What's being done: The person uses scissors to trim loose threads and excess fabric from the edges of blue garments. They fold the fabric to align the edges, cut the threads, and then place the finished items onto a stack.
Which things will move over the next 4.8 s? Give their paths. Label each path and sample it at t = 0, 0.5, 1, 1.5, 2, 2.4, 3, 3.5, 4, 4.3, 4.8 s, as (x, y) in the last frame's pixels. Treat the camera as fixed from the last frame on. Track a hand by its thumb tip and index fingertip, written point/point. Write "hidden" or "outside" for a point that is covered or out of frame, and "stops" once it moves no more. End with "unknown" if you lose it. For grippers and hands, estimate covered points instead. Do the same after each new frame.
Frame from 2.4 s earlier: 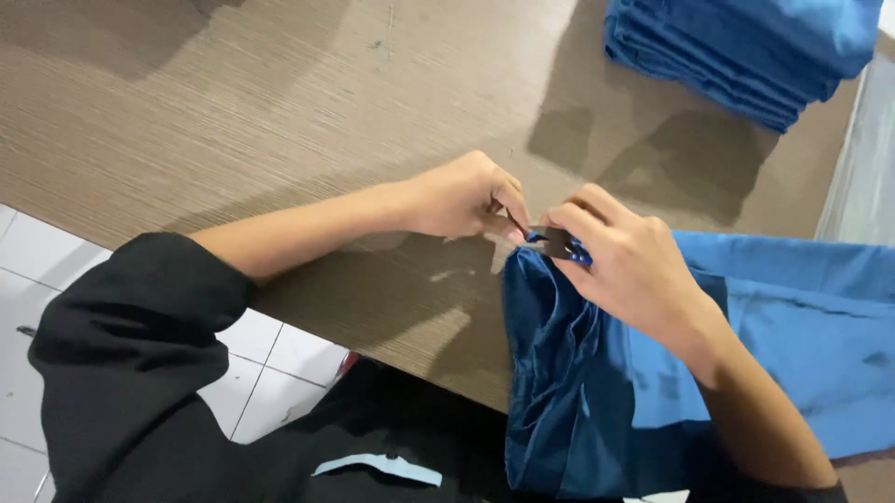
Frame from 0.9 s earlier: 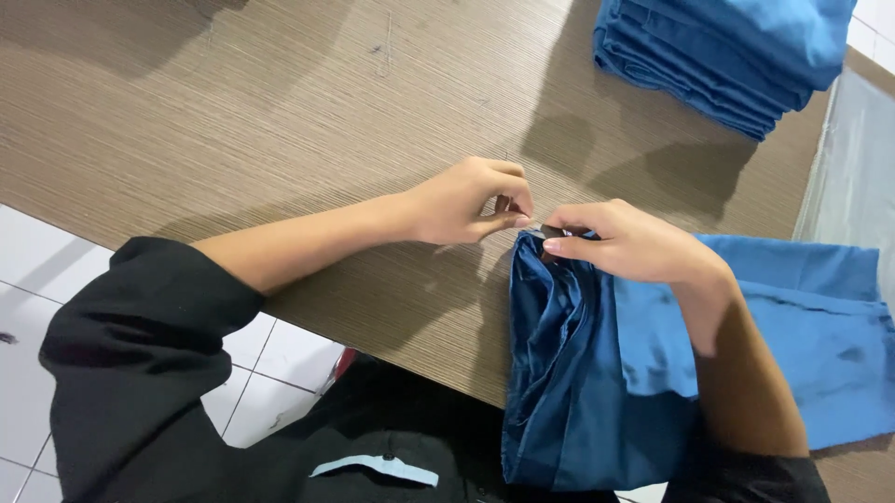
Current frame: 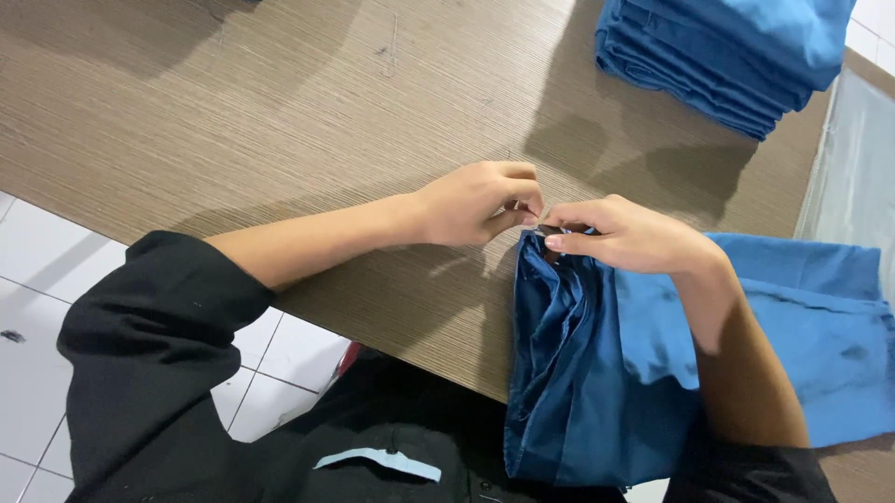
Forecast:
blue-handled thread snips: (555, 232) (552, 235) (553, 232) (554, 228) (559, 228) (559, 228) (553, 228) (553, 234) (546, 236) (569, 231) (810, 352)
left hand: (530, 217)/(527, 210) (534, 215)/(530, 207) (533, 215)/(524, 206) (532, 209)/(524, 202) (495, 236)/(518, 224) (510, 228)/(511, 228) (513, 214)/(517, 217) (510, 211)/(513, 216) (515, 213)/(510, 216) (494, 186)/(529, 151) (535, 249)/(573, 228)
right hand: (557, 241)/(551, 251) (555, 246)/(549, 253) (556, 240)/(545, 249) (553, 237)/(545, 248) (551, 237)/(552, 249) (548, 239)/(549, 250) (548, 240)/(542, 248) (546, 246)/(543, 251) (542, 248)/(534, 255) (566, 242)/(550, 248) (757, 370)/(750, 328)

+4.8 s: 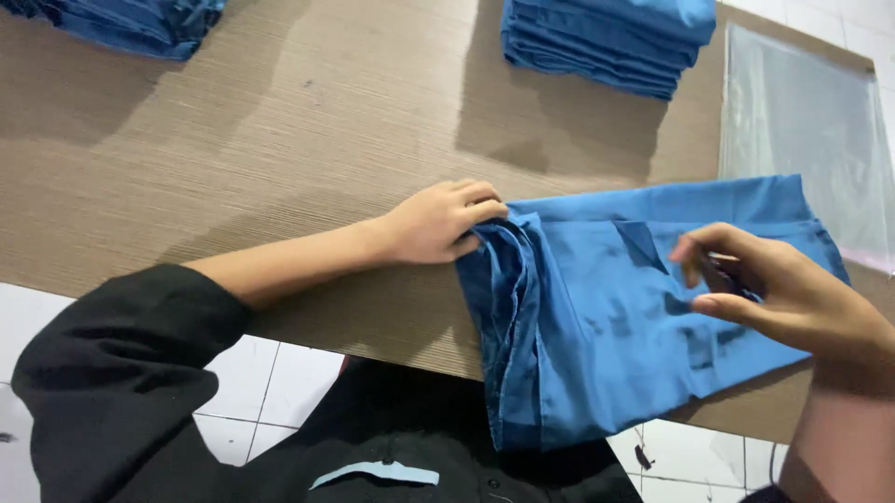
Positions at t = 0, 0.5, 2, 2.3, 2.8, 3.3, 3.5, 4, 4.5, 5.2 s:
blue-handled thread snips: (727, 277) (719, 305) (635, 247) (615, 222) (483, 214) (508, 178) (500, 174) (495, 171) (503, 172) (528, 241)
blue garment: (636, 305) (613, 244) (628, 236) (610, 220) (623, 227) (630, 227) (631, 229) (640, 238) (637, 240) (646, 248)
left hand: (477, 239)/(505, 212) (424, 135)/(433, 92) (476, 166)/(472, 165) (481, 142)/(473, 149) (492, 145)/(483, 146) (493, 149)/(482, 140) (494, 149)/(483, 141) (490, 147)/(477, 137) outside (487, 202)/(498, 175)
right hand: (688, 303)/(676, 268) (671, 301)/(689, 278) (602, 239)/(607, 232) (601, 233)/(601, 196) (474, 229)/(480, 203) (509, 188)/(517, 184) (507, 186)/(513, 184) (501, 183)/(511, 187) (502, 192)/(521, 185) (546, 240)/(543, 223)

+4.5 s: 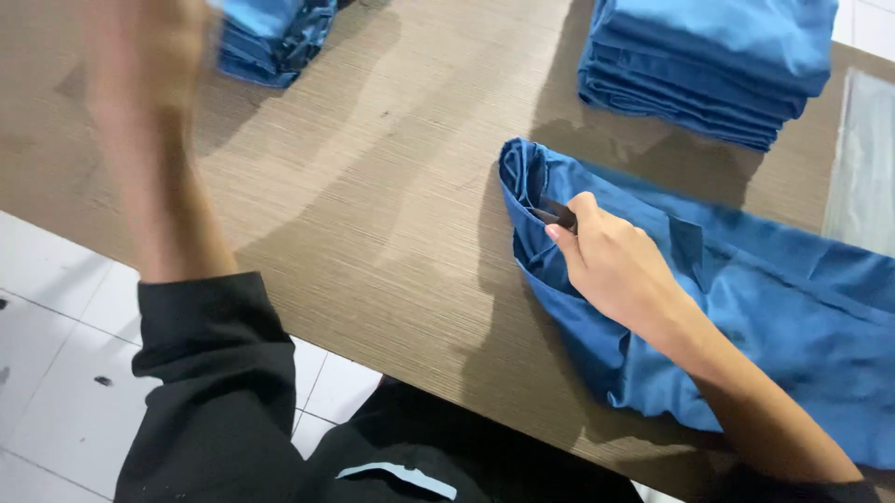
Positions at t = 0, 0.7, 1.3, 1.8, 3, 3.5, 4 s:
blue-handled thread snips: (557, 214) (574, 289) (601, 270) (580, 251) (625, 278) (599, 383) outside
blue garment: (699, 305) (708, 317) (723, 316) (724, 321) (714, 330) (714, 330) (665, 292)
left hand: (244, 33)/(226, 35) (536, 242)/(552, 216) (558, 219)/(575, 203) (555, 223)/(566, 206) (477, 176)/(483, 125) (417, 115)/(406, 66) (496, 212)/(509, 156)
right hand: (554, 234)/(575, 229) (597, 288)/(594, 270) (580, 278)/(588, 261) (578, 261)/(590, 256) (587, 275)/(606, 248) (548, 394)/(532, 346) (873, 385)/outside

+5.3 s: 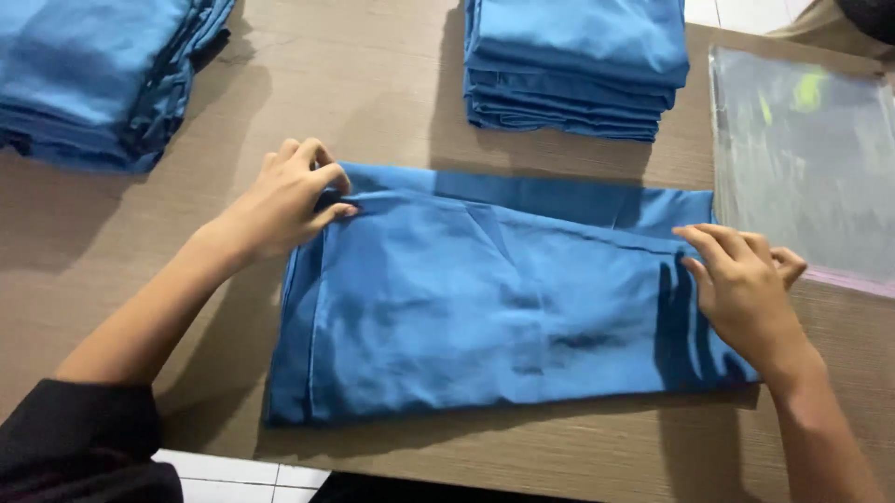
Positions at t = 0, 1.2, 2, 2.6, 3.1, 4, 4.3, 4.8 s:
blue garment: (510, 293) (514, 266) (510, 262) (517, 275) (506, 270) (515, 253) (551, 250) (418, 281)
left hand: (353, 212)/(344, 192) (388, 189)/(372, 133) (449, 371)/(444, 270) (398, 311)/(396, 246) (471, 276)/(468, 223) (609, 151)/(578, 134) (610, 160)/(598, 136) (312, 109)/(406, 116)
right hand: (690, 267)/(680, 239) (688, 235)/(698, 209) (679, 237)/(696, 210) (635, 360)/(644, 292) (718, 320)/(749, 303) (725, 273)/(727, 259) (803, 239)/(804, 212) (379, 188)/(377, 142)

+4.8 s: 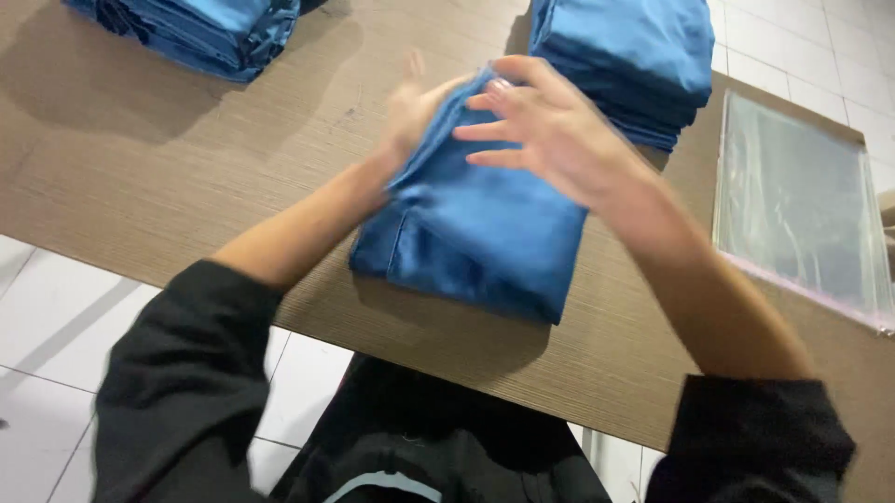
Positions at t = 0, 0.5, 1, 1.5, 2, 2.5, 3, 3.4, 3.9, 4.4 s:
blue garment: (478, 210) (467, 211) (457, 217) (474, 211) (500, 193) (542, 169) (550, 204) (528, 208) (498, 252) (521, 233)
left hand: (424, 53)/(488, 81) (405, 157)/(398, 117) (376, 163)/(365, 122) (430, 307)/(455, 253) (372, 202)/(417, 163) (483, 43)/(484, 25) (383, 155)/(425, 115) (446, 231)/(480, 217) (407, 199)/(383, 198) (443, 202)/(426, 174)
right hand: (501, 95)/(491, 74) (532, 274)/(541, 228) (503, 310)/(507, 249) (539, 286)/(528, 274) (604, 231)/(590, 205) (704, 158)/(719, 105) (544, 286)/(551, 234) (626, 243)/(640, 225) (583, 249)/(593, 240) (586, 229)/(615, 179)

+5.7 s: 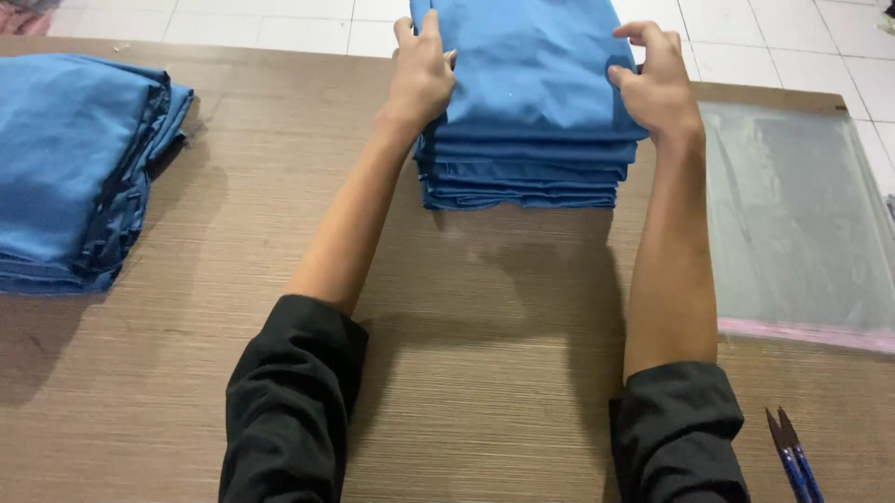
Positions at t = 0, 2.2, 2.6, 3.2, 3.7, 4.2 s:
blue-handled thread snips: (796, 461) (796, 461) (796, 461) (785, 469) (782, 472) outside
blue garment: (531, 59) (508, 127) (508, 127) (508, 127) hidden hidden
blue garment: (59, 154) (382, 334) (517, 369) (503, 427) stops
left hand: (443, 61)/(439, 29) (439, 426)/(440, 329) (413, 323)/(411, 282) (354, 463)/(372, 405) (373, 437)/(381, 421) (362, 456)/(380, 439)
right hand: (613, 71)/(612, 39) (719, 176)/(740, 113) (764, 446)/(775, 406) (790, 482)/(795, 461) outside/(797, 465) outside

